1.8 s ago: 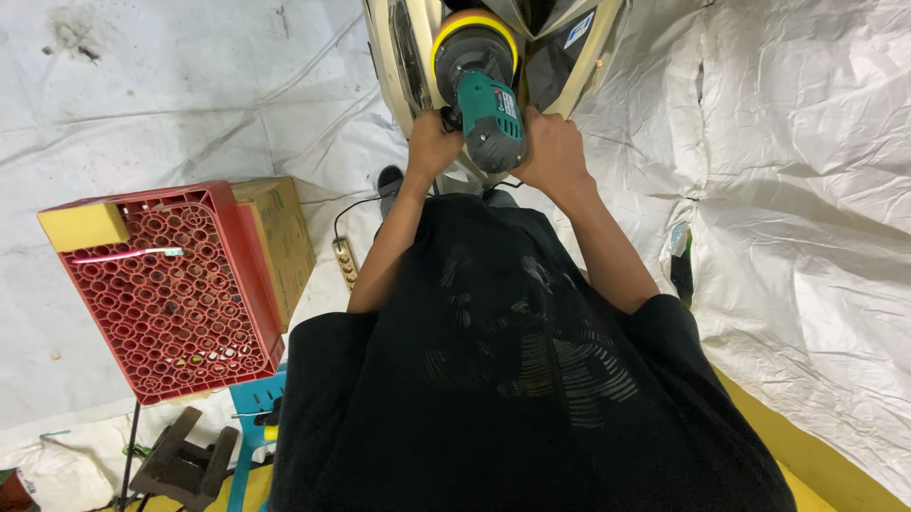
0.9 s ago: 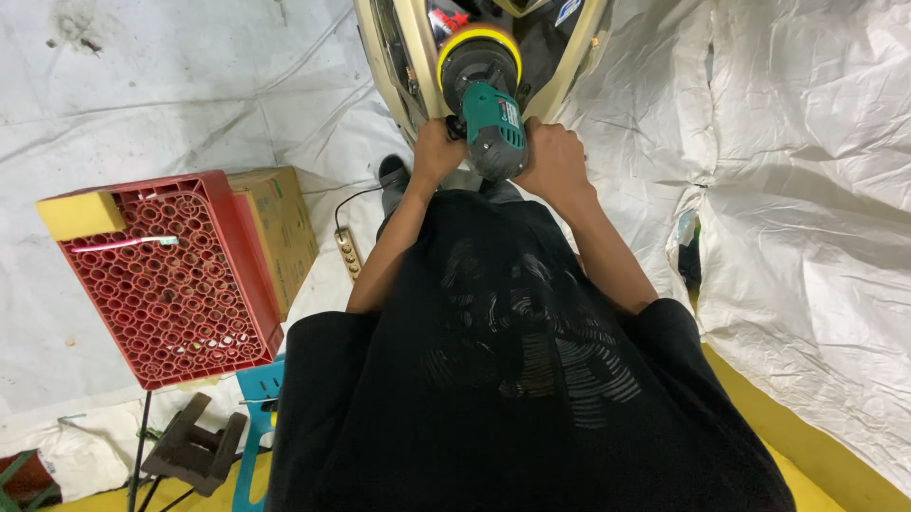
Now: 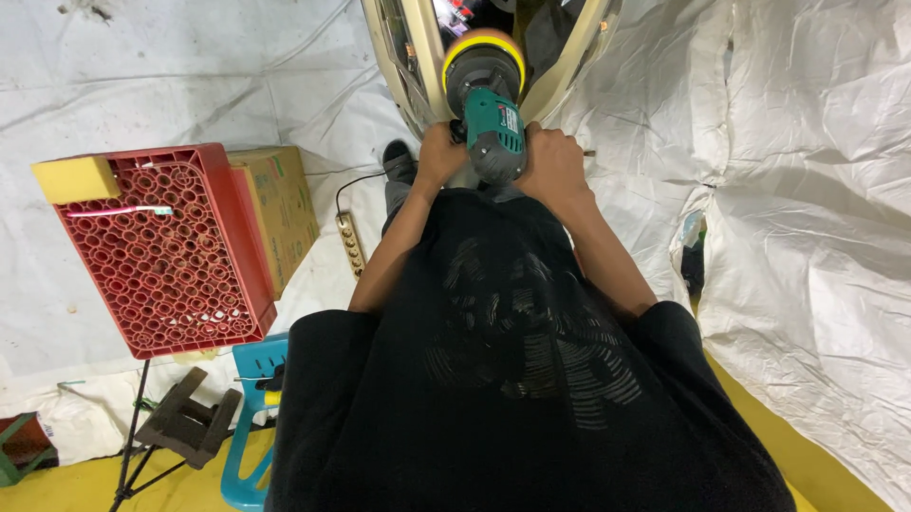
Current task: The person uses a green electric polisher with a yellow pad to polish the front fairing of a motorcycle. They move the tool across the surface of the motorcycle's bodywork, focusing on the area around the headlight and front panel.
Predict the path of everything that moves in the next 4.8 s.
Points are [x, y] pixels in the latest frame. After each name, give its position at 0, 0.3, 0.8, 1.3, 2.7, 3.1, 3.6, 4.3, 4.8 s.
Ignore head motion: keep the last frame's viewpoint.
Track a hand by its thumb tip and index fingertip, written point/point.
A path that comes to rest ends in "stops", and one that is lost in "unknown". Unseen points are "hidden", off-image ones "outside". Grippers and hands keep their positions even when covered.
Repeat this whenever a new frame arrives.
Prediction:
green electric polisher with yellow pad: [488, 107] [490, 108] [489, 100] [489, 96] [481, 83] [484, 89] [485, 92] [498, 96] [510, 92]
left hand: [476, 137]/[465, 133] [473, 134]/[464, 133] [473, 131]/[460, 132] [474, 126]/[465, 125] [467, 113]/[455, 113] [467, 118]/[460, 112] [469, 122]/[461, 117] [481, 127]/[469, 121] [493, 129]/[475, 130]
right hand: [508, 163]/[532, 144] [511, 160]/[532, 143] [508, 161]/[532, 139] [507, 156]/[536, 134] [502, 142]/[525, 126] [499, 148]/[526, 132] [505, 152]/[529, 135] [524, 154]/[547, 133] [546, 152]/[565, 129]

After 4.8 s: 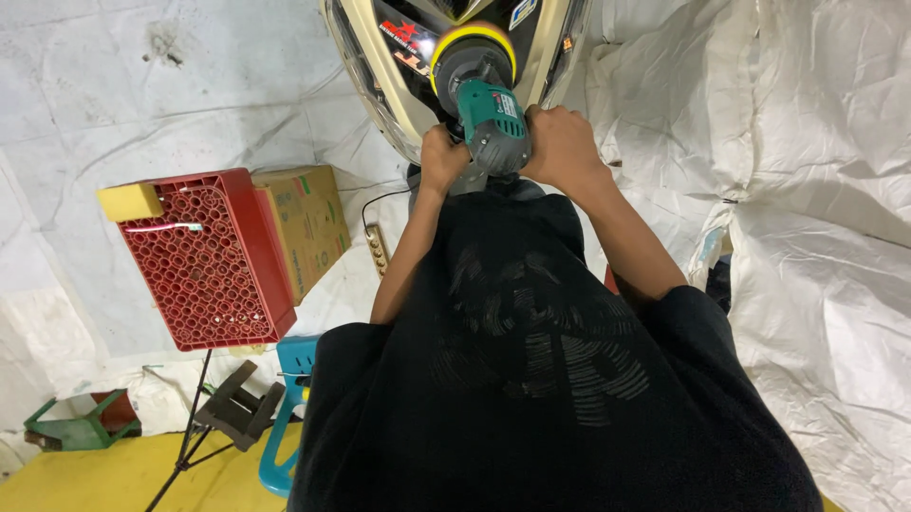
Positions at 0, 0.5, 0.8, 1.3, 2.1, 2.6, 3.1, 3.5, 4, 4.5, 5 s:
green electric polisher with yellow pad: [484, 98] [498, 96] [507, 96] [525, 91] [530, 94] [529, 99] [531, 106] [533, 111] [531, 117] [530, 121] [523, 127]
left hand: [476, 136]/[462, 137] [474, 138]/[468, 136] [489, 131]/[481, 125] [507, 125]/[495, 122] [512, 127]/[500, 125] [510, 136]/[500, 128] [512, 139]/[501, 134] [514, 142]/[502, 140] [514, 146]/[501, 144] [511, 148]/[498, 149] [498, 156]/[487, 154]
right hand: [515, 155]/[535, 131] [537, 154]/[551, 119] [543, 151]/[559, 122] [559, 143]/[577, 119] [567, 145]/[581, 120] [568, 149]/[582, 130] [566, 156]/[583, 138] [567, 157]/[584, 142] [565, 166]/[581, 147] [560, 168]/[579, 154] [553, 172]/[567, 159]

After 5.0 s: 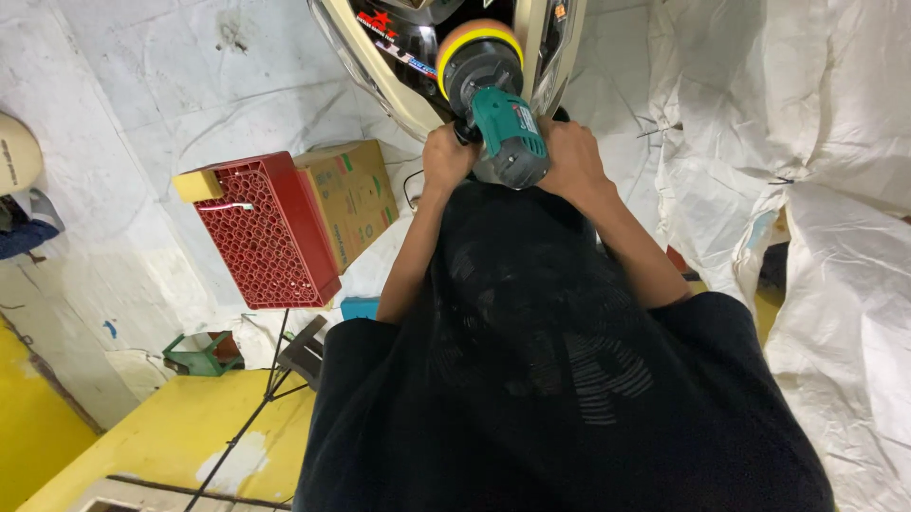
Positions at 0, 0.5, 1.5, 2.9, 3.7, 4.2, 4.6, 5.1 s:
green electric polisher with yellow pad: [495, 104] [481, 106] [462, 107] [461, 115] [463, 124] [465, 129] [466, 134] [468, 139]
left hand: [477, 135]/[467, 133] [462, 137]/[453, 130] [448, 139]/[439, 132] [439, 142]/[432, 136] [438, 148]/[434, 139] [440, 151]/[433, 146] [440, 154]/[432, 153] [443, 152]/[436, 145]
right hand: [522, 154]/[540, 137] [505, 160]/[523, 143] [482, 161]/[500, 141] [475, 166]/[495, 156] [474, 172]/[493, 163] [476, 173]/[494, 167] stops

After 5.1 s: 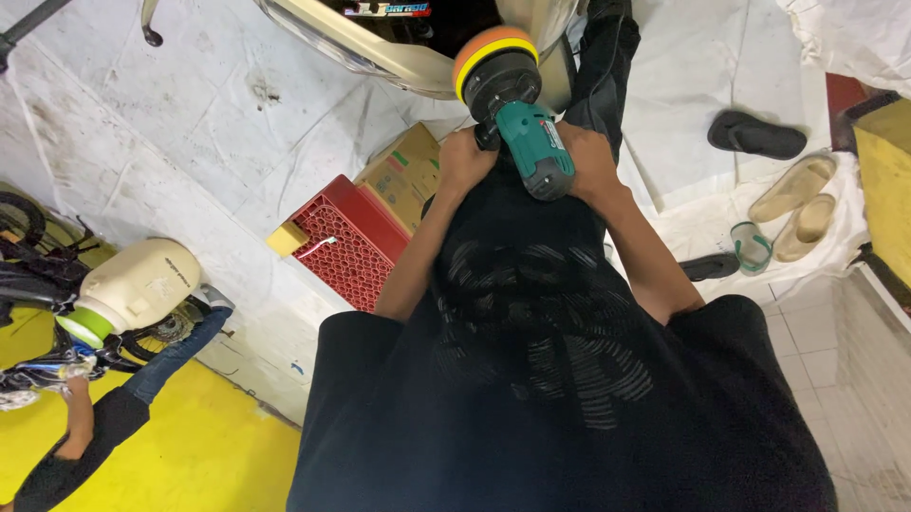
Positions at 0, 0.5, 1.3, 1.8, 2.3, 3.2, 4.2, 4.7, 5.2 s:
green electric polisher with yellow pad: [515, 114] [517, 116] [513, 115] [515, 114] [517, 109] [502, 109] [486, 108] [479, 103] [483, 93]
left hand: [495, 137]/[486, 132] [497, 140]/[489, 137] [495, 143]/[492, 133] [494, 145]/[490, 133] [493, 145]/[485, 139] [484, 140]/[479, 127] [477, 139]/[470, 140] [470, 136]/[465, 132] [475, 128]/[470, 125]
right hand: [538, 155]/[550, 140] [541, 157]/[546, 135] [540, 159]/[551, 141] [536, 160]/[548, 142] [530, 164]/[547, 142] [518, 164]/[534, 142] [508, 168]/[528, 145] [509, 160]/[524, 136] [523, 148]/[535, 121]

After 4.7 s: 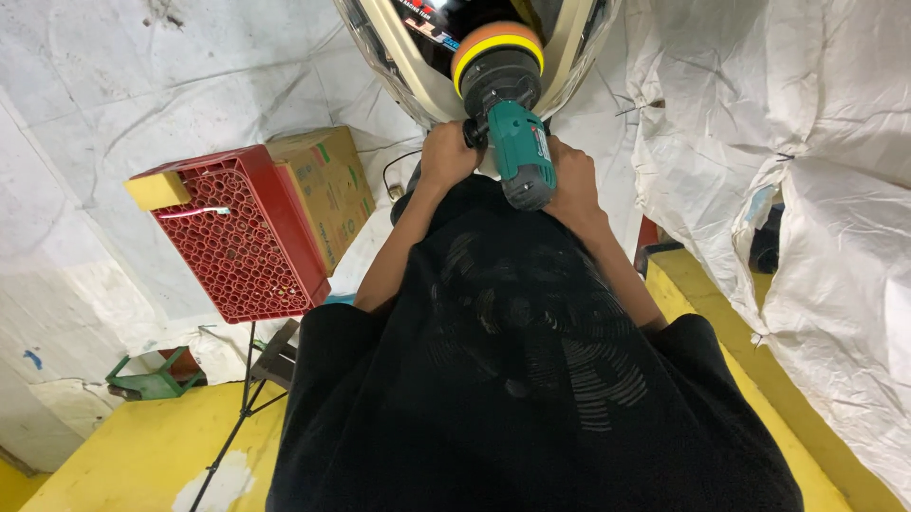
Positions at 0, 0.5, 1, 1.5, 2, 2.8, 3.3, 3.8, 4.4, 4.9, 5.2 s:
green electric polisher with yellow pad: [508, 114] [515, 106] [520, 97] [516, 87] [516, 81] [516, 79] [518, 77] [521, 71] [524, 63] [527, 57] [532, 55]
left hand: [481, 140]/[474, 136] [489, 135]/[481, 131] [495, 132]/[489, 126] [495, 124]/[488, 116] [497, 120]/[489, 112] [498, 116]/[487, 110] [501, 110]/[489, 105] [499, 111]/[491, 102] [500, 105]/[492, 98] [503, 97]/[493, 91] [506, 96]/[495, 87]
right hand: [523, 172]/[543, 156] [538, 166]/[557, 147] [547, 157]/[563, 140] [544, 148]/[563, 126] [543, 145]/[565, 119] [545, 142]/[563, 117] [549, 138]/[565, 112] [549, 135]/[566, 107] [557, 126]/[576, 105] [560, 118]/[582, 103] [561, 117]/[583, 101]

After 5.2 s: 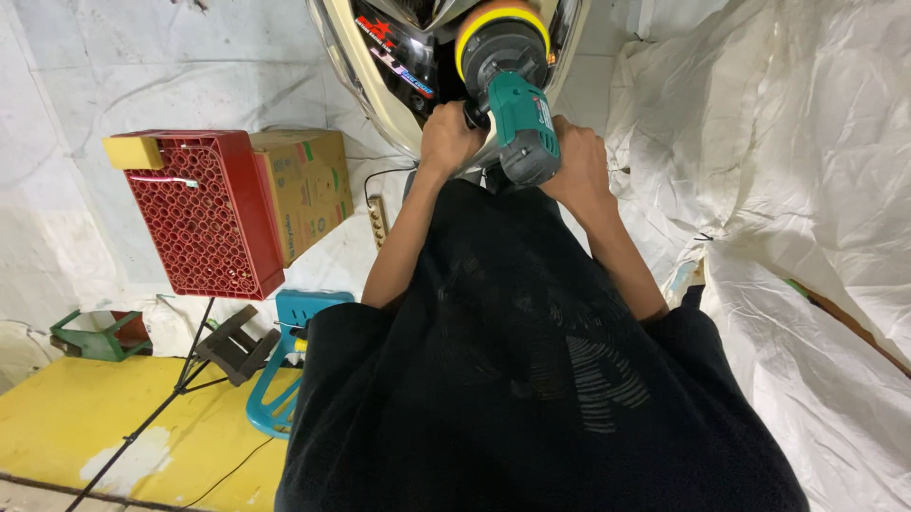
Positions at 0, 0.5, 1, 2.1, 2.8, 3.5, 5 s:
green electric polisher with yellow pad: [512, 91] [513, 90] [505, 98] [478, 133] [480, 140] [483, 145] [478, 153]
left hand: [483, 123]/[474, 114] [482, 120]/[474, 113] [474, 131]/[464, 121] [450, 156]/[443, 150] [452, 164]/[444, 156] [454, 166]/[446, 162] [448, 172]/[441, 162]
right hand: [528, 153]/[551, 143] [529, 149]/[551, 141] [516, 161]/[539, 152] [484, 190]/[507, 185] [485, 198]/[504, 188] [484, 201]/[505, 193] [476, 205]/[495, 195]

